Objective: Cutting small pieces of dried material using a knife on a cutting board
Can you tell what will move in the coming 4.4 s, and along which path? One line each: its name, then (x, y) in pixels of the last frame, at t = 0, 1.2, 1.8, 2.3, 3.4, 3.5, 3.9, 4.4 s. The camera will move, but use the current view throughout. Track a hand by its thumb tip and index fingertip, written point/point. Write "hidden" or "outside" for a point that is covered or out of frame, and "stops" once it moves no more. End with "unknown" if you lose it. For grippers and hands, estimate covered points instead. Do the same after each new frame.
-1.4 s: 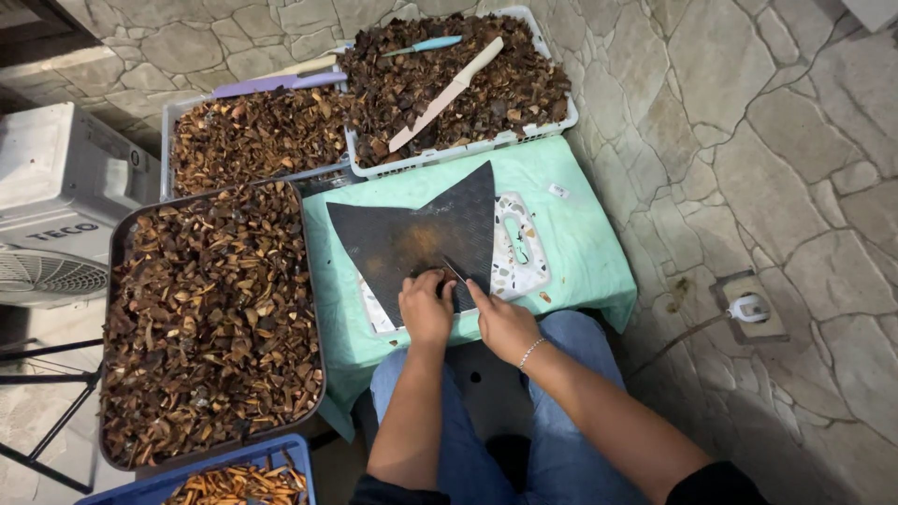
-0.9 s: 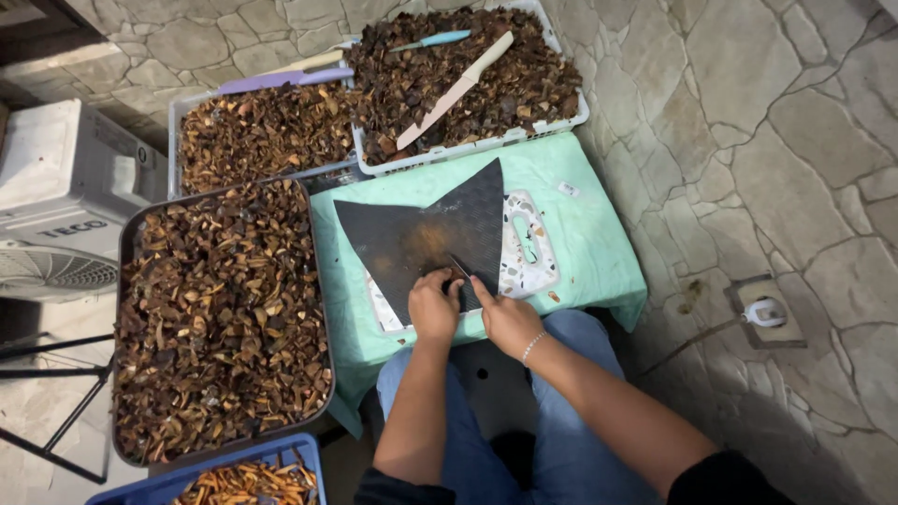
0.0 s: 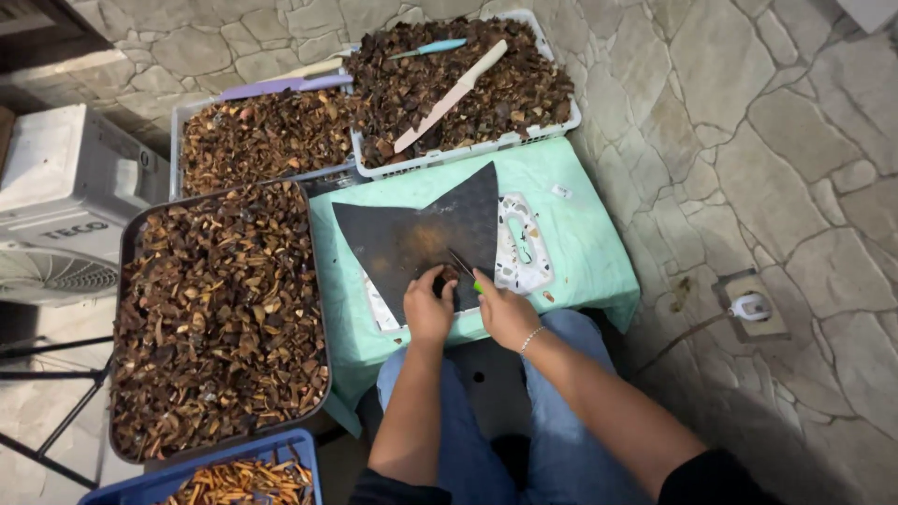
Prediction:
right hand: (483, 300)/(474, 272) (480, 301)/(491, 300) (480, 294)/(482, 291) (480, 299)/(491, 296) (479, 294)/(481, 291) (482, 295)/(482, 291) (479, 302)/(490, 300) (478, 303)/(488, 301)

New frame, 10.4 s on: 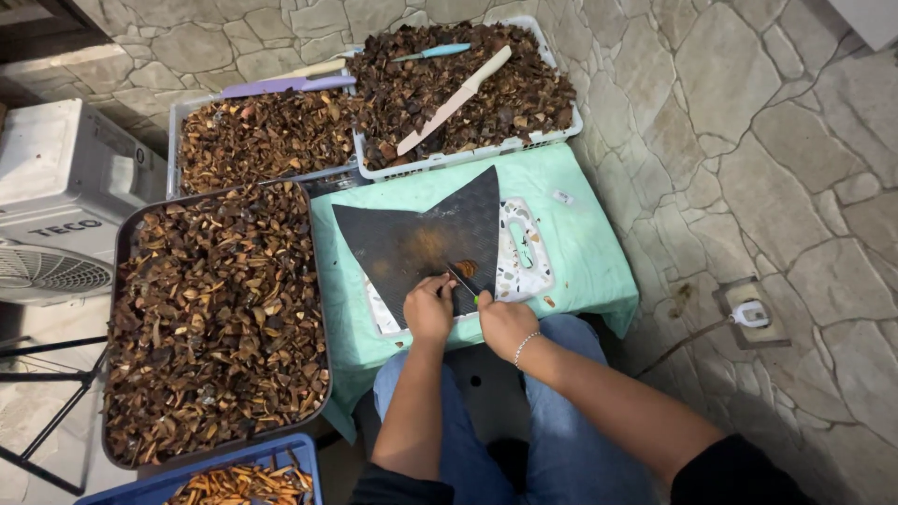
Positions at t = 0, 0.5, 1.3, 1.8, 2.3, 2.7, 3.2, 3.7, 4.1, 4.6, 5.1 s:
dark brown dried peel piece: (441, 290) (441, 290) (442, 288) (443, 288) (443, 287) (448, 285) (431, 289) (416, 292) (428, 294) stops
left hand: (452, 281)/(451, 277) (452, 283)/(451, 279) (454, 283)/(451, 275) (453, 282)/(448, 272) (454, 282)/(450, 273) (457, 288)/(453, 272) (443, 280)/(438, 279) (422, 288)/(417, 280) (436, 292)/(432, 281) (444, 291)/(443, 285) (443, 292)/(442, 286)

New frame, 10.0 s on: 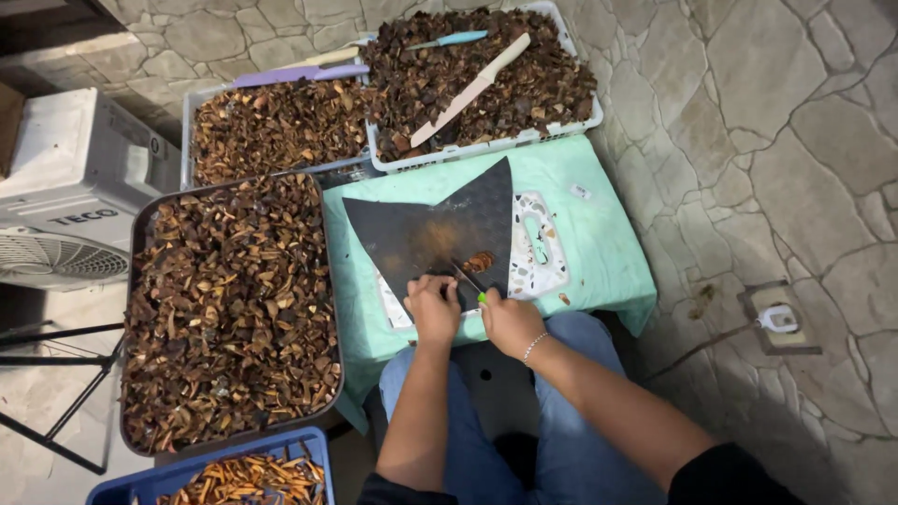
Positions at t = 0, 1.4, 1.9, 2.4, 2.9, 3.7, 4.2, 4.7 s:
green-handled paring knife: (473, 285) (508, 263) (507, 262) (506, 262) (506, 262) (507, 262) (502, 249) (511, 256)
dark brown dried peel piece: (445, 289) (449, 271) (444, 270) (441, 269) (427, 281) (435, 272) stops
left hand: (453, 286)/(453, 286) (462, 284)/(460, 277) (458, 283)/(454, 277) (444, 284)/(450, 268) (433, 284)/(426, 270) (446, 280)/(442, 277) (451, 285)/(449, 272) (441, 288)/(444, 273)
right hand: (483, 308)/(493, 300) (503, 285)/(513, 274) (503, 286)/(513, 275) (502, 286)/(512, 276) (502, 288)/(513, 275) (502, 288)/(512, 275) (509, 286)/(514, 256) (507, 287)/(515, 256)

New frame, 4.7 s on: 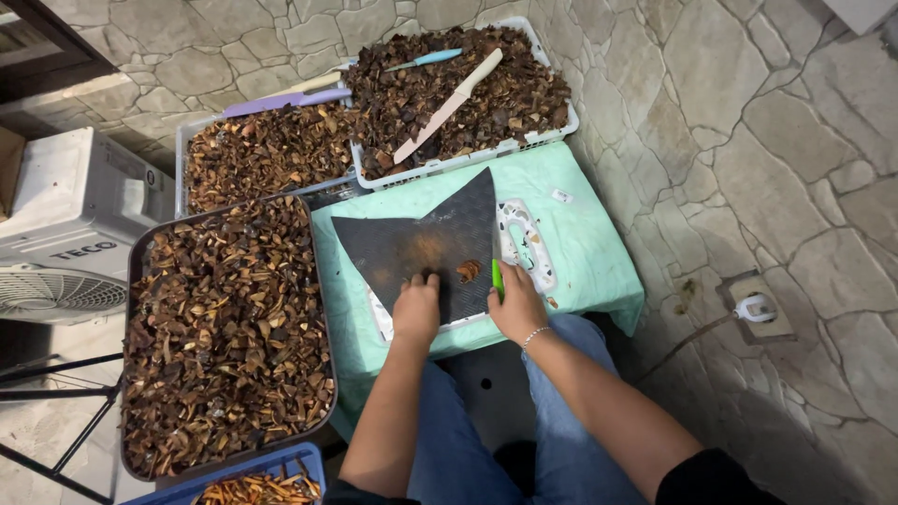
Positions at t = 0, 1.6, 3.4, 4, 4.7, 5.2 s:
right hand: (493, 291)/(499, 261) (506, 287)/(506, 265) stops

